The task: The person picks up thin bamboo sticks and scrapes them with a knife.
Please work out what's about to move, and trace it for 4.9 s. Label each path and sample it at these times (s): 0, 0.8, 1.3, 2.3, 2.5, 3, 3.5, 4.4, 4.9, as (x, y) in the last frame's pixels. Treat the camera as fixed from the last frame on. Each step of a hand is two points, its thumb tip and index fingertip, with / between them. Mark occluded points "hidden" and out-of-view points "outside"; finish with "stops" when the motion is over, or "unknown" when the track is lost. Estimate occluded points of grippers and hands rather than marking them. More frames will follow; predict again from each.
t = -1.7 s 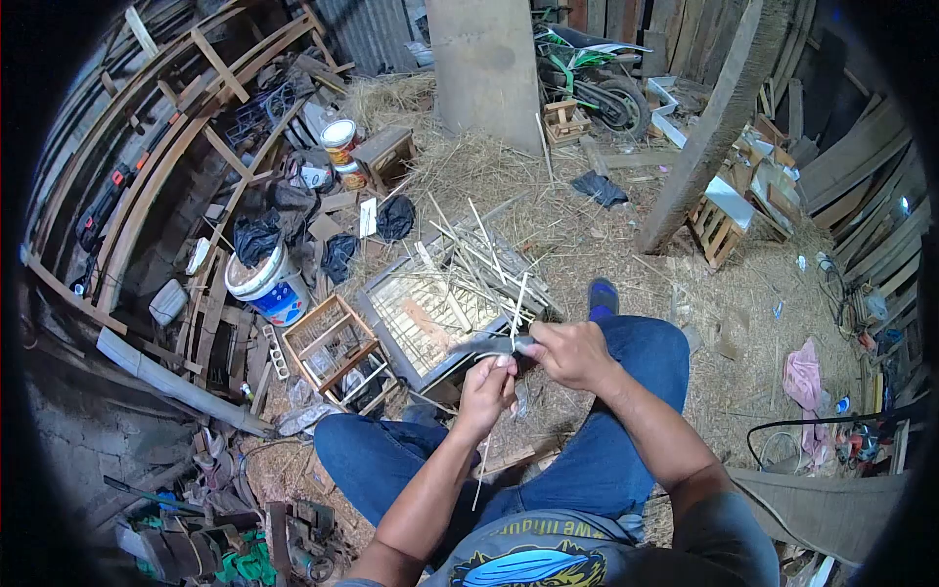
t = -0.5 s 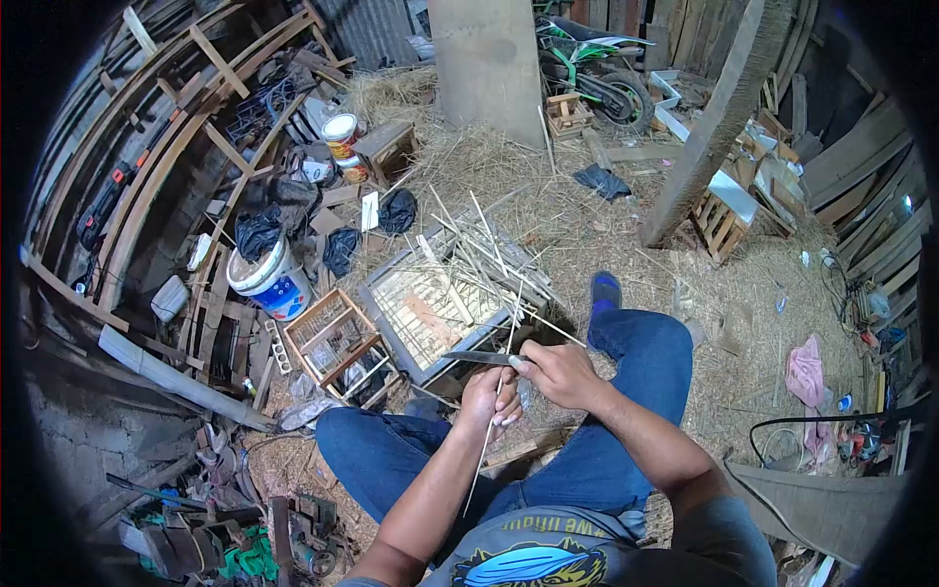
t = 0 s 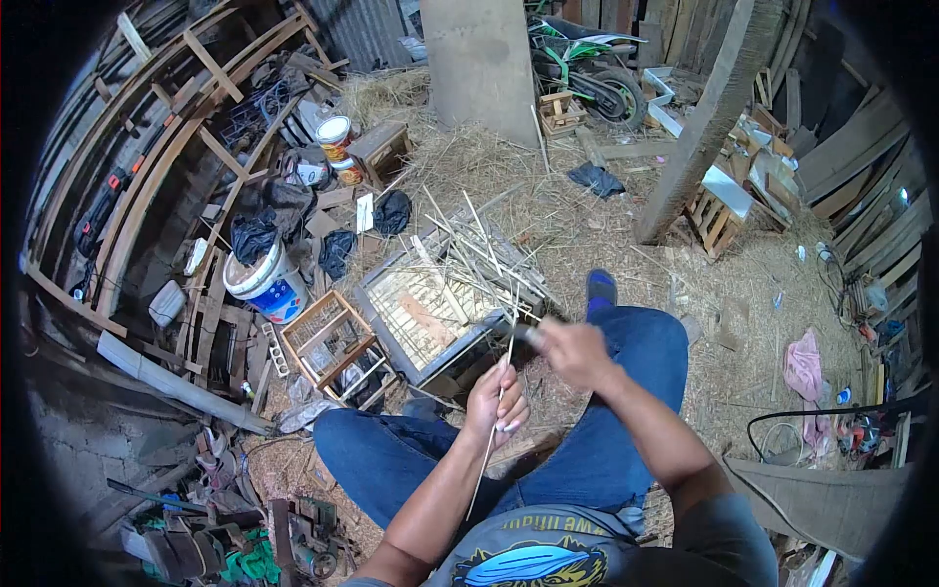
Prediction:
thin bamboo stick: (500, 393) (492, 394) (487, 398) (499, 390) (501, 399) (493, 425) (475, 420) (480, 409) (476, 432)
knife with dark handle: (518, 332) (505, 348) (559, 288) (518, 333) (567, 270) (508, 385) (485, 386) (491, 371) (497, 376)
left hand: (500, 360)/(505, 382) (495, 355)/(498, 377) (486, 365)/(500, 383) (504, 364)/(511, 384) (511, 378)/(520, 394) (502, 400)/(509, 418) (482, 391)/(496, 398) (486, 376)/(495, 392) (485, 399)/(496, 414)
right hand: (534, 337)/(548, 340) (525, 348)/(539, 344) (561, 293)/(575, 300) (539, 339)/(556, 338) (580, 280)/(589, 289) (533, 391)/(545, 385) (510, 387)/(518, 379) (509, 375)/(515, 369) (517, 383)/(527, 380)

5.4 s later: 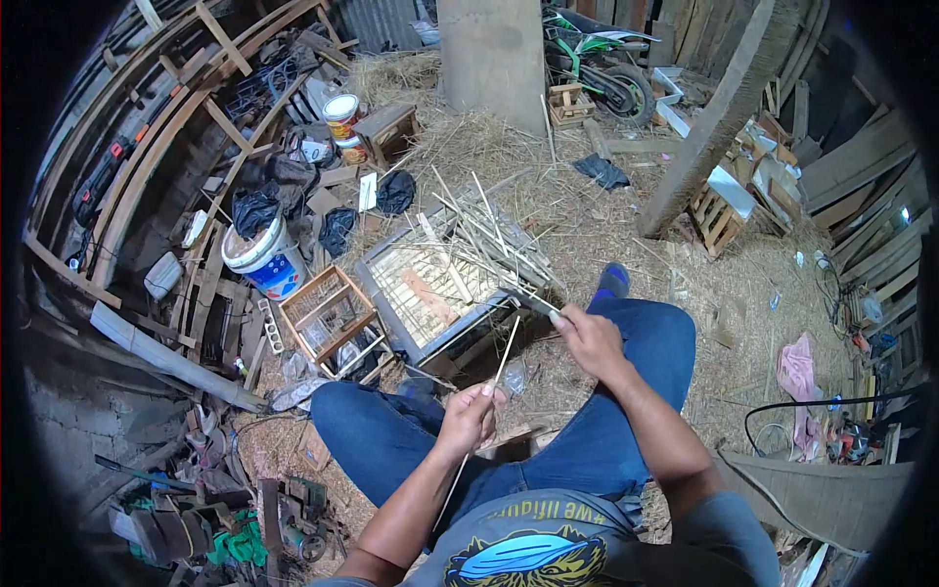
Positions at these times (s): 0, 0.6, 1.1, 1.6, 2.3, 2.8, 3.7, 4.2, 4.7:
knife with dark handle: (541, 307) (533, 315) (507, 357) (513, 341) (540, 309) (502, 356) (496, 367) (555, 302) (499, 364)
right hand: (556, 318)/(565, 323) (550, 324)/(560, 329) (530, 366)/(539, 363) (530, 349)/(542, 353) (555, 318)/(565, 322) (523, 364)/(532, 363) (520, 375)/(531, 375) (572, 310)/(582, 319) (523, 368)/(531, 366)

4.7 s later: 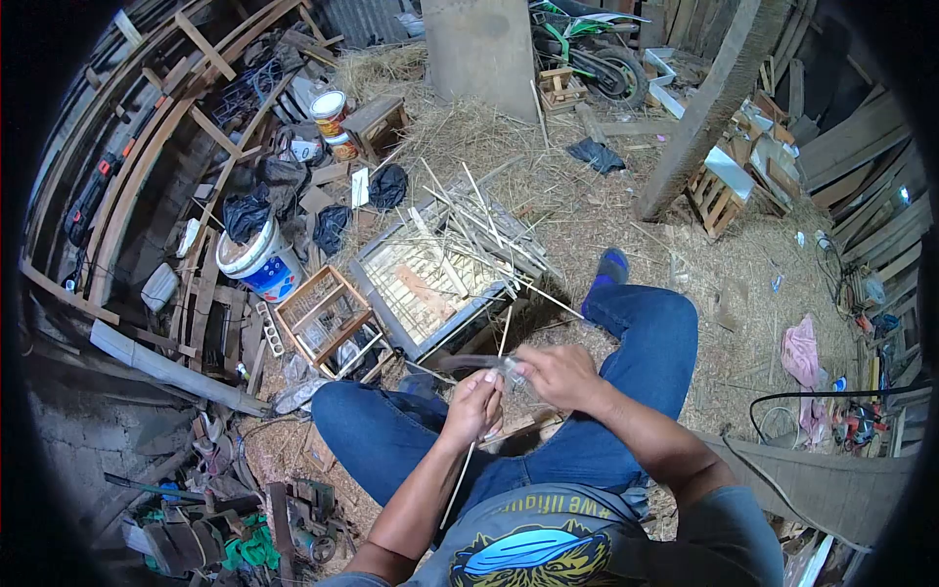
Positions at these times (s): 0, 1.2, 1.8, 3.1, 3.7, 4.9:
thin bamboo stick: (484, 411) (482, 415) (487, 409) (514, 351) (531, 348) (521, 352)
knife with dark handle: (494, 362) (503, 359) (502, 364) (577, 280) (578, 327) (560, 284)
left hand: (490, 370)/(501, 390) (490, 374)/(504, 390) (495, 372)/(509, 387) (504, 366)/(496, 347) (522, 328)/(536, 329) (505, 374)/(499, 399)
right hand: (519, 366)/(528, 363) (524, 365)/(536, 363) (526, 368)/(536, 364) (560, 294)/(570, 308) (553, 348)/(545, 365) (576, 295)/(583, 298)

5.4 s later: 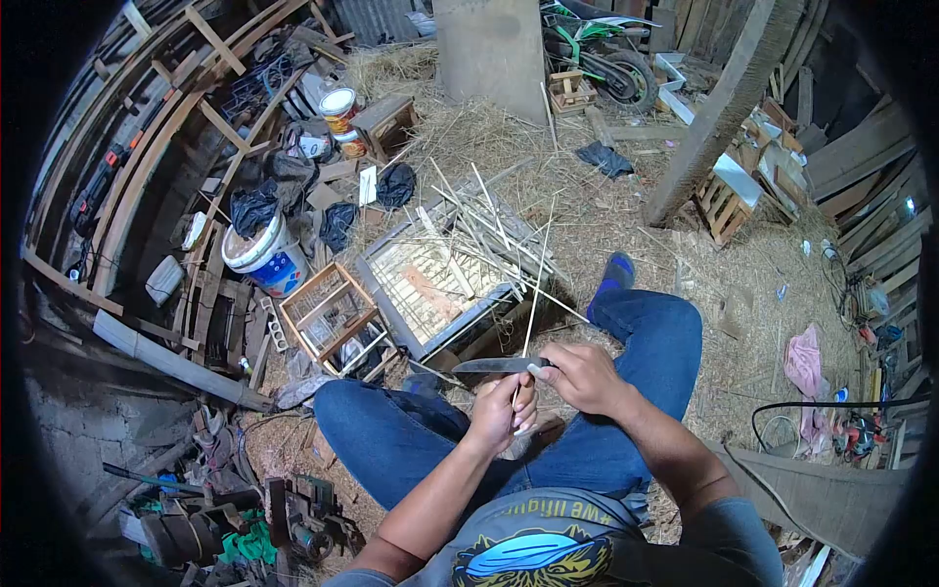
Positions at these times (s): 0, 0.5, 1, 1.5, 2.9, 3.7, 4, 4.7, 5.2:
thin bamboo stick: (530, 326) (536, 325) (528, 326) (521, 321) (524, 304) (520, 310) (517, 320) (508, 335) (524, 349)
knife with dark handle: (511, 365) (570, 288) (513, 357) (510, 358) (503, 367) (506, 361) (510, 348) (508, 353) (532, 289)
left hand: (517, 370)/(526, 383) (516, 389)/(524, 405) (511, 377)/(519, 394) (506, 373)/(518, 393) (509, 382)/(519, 392) (506, 385)/(515, 395) (501, 387)/(510, 397) (496, 393)/(506, 406) (508, 402)/(519, 415)
right hand: (540, 372)/(547, 363) (586, 300)/(593, 305) (545, 363)/(552, 359) (539, 362)/(545, 357) (530, 377)/(546, 367) (535, 365)/(551, 361) (538, 352)/(552, 348) (533, 358)/(547, 355) (521, 317)/(528, 330)

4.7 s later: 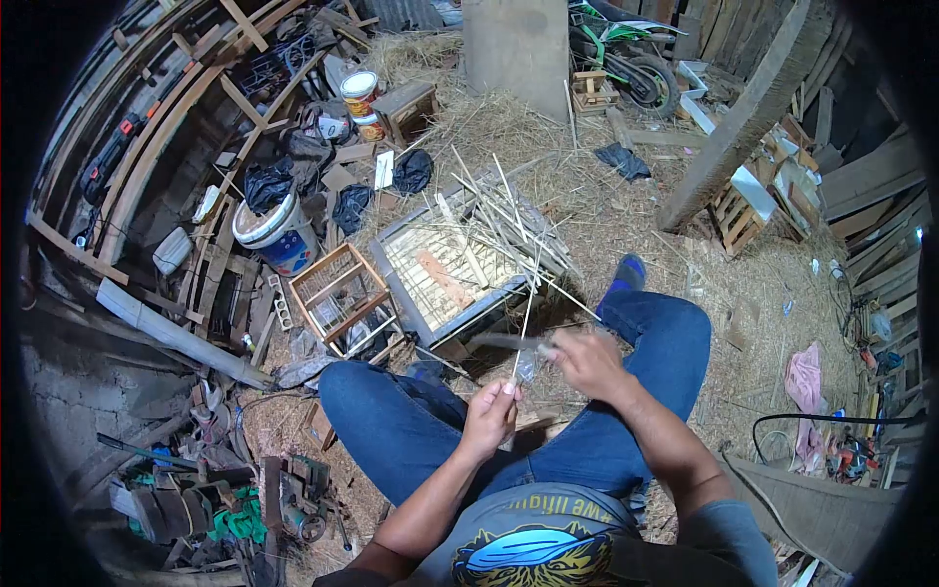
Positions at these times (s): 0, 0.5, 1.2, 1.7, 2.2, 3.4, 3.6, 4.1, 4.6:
thin bamboo stick: (525, 326) (541, 341) (531, 292) (537, 301) (540, 308) (527, 302) (523, 296) (532, 303) (542, 308)
knife with dark handle: (524, 343) (553, 281) (512, 359) (519, 351) (511, 363) (503, 368) (509, 359) (510, 369) (521, 357)
left hand: (509, 383)/(518, 397) (521, 393)/(530, 407) (516, 367)/(525, 376) (513, 364)/(517, 367) (517, 370)/(514, 380) (506, 373)/(521, 385) (507, 372)/(514, 382) (510, 382)/(513, 389) (523, 383)/(534, 383)
right hand: (548, 349)/(562, 348) (540, 308)/(546, 322) (543, 366)/(556, 363) (550, 353)/(564, 351) (536, 372)/(548, 367) (534, 374)/(533, 370) (541, 365)/(552, 361) (544, 369)/(557, 367) (549, 367)/(564, 360)

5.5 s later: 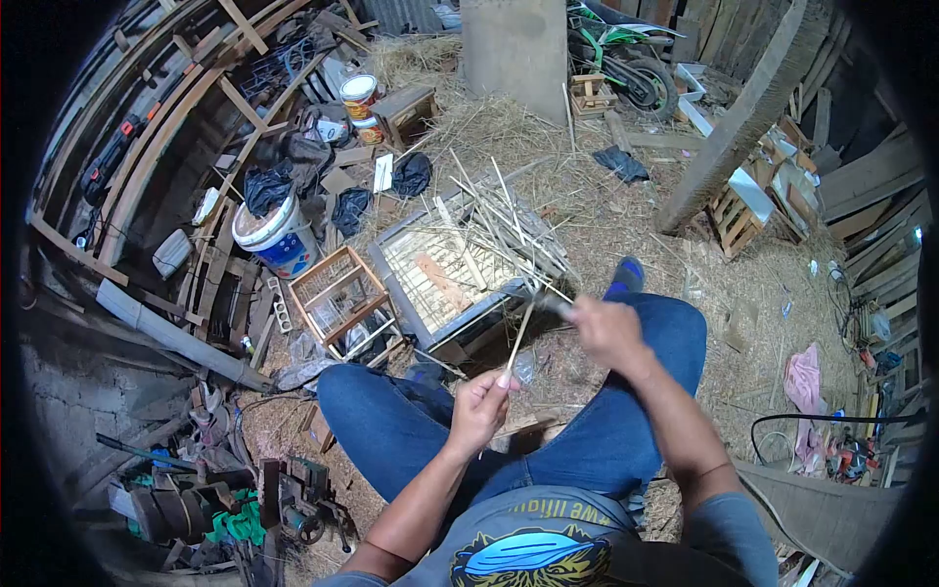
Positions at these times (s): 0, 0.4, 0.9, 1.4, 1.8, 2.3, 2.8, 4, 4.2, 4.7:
thin bamboo stick: (527, 317) (531, 312) (535, 313) (532, 296) (520, 266) (542, 278) (543, 281) (535, 299) (538, 320) (526, 301)
knife with dark handle: (549, 301) (520, 337) (516, 346) (534, 254) (526, 284) (509, 354) (505, 361) (508, 352) (546, 310) (520, 339)
left hand: (504, 378)/(519, 387) (508, 372)/(519, 387) (508, 378)/(518, 393) (511, 353)/(525, 366) (500, 344)/(518, 353) (512, 363)/(521, 377) (512, 368)/(517, 374) (510, 369)/(512, 366) (513, 371)/(515, 373) (509, 362)/(517, 372)
right hand: (574, 310)/(584, 315) (547, 344)/(563, 344) (545, 348)/(560, 347) (534, 282)/(534, 297) (532, 297)/(542, 307) (541, 360)/(556, 355) (536, 369)/(549, 363) (534, 361)/(551, 356) (569, 319)/(583, 319) (551, 341)/(564, 340)

